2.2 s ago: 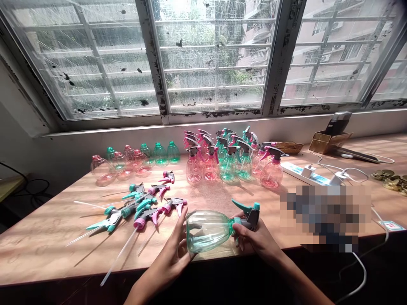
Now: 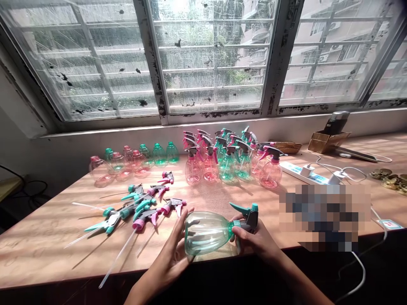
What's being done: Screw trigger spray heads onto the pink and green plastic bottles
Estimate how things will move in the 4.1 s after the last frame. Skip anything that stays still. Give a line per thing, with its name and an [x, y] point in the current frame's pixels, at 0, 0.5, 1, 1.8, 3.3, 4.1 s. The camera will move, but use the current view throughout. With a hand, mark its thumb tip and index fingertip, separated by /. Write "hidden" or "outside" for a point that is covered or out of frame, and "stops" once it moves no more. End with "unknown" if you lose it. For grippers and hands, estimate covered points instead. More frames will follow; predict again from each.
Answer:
left hand: [193, 251]/[186, 212] [193, 247]/[186, 211] [194, 250]/[187, 212] [195, 251]/[190, 213] [199, 261]/[187, 211] [200, 262]/[190, 213]

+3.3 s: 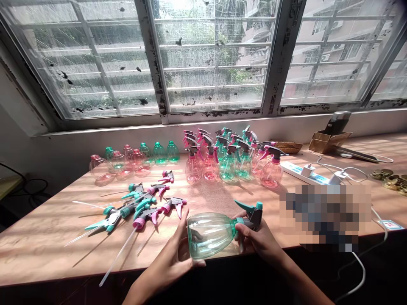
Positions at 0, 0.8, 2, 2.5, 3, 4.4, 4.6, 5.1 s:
left hand: [200, 260]/[188, 210] [200, 261]/[190, 212] [199, 257]/[188, 211] [199, 256]/[189, 211] [200, 256]/[187, 209] [195, 249]/[187, 210] [199, 257]/[187, 210] [195, 251]/[186, 211]

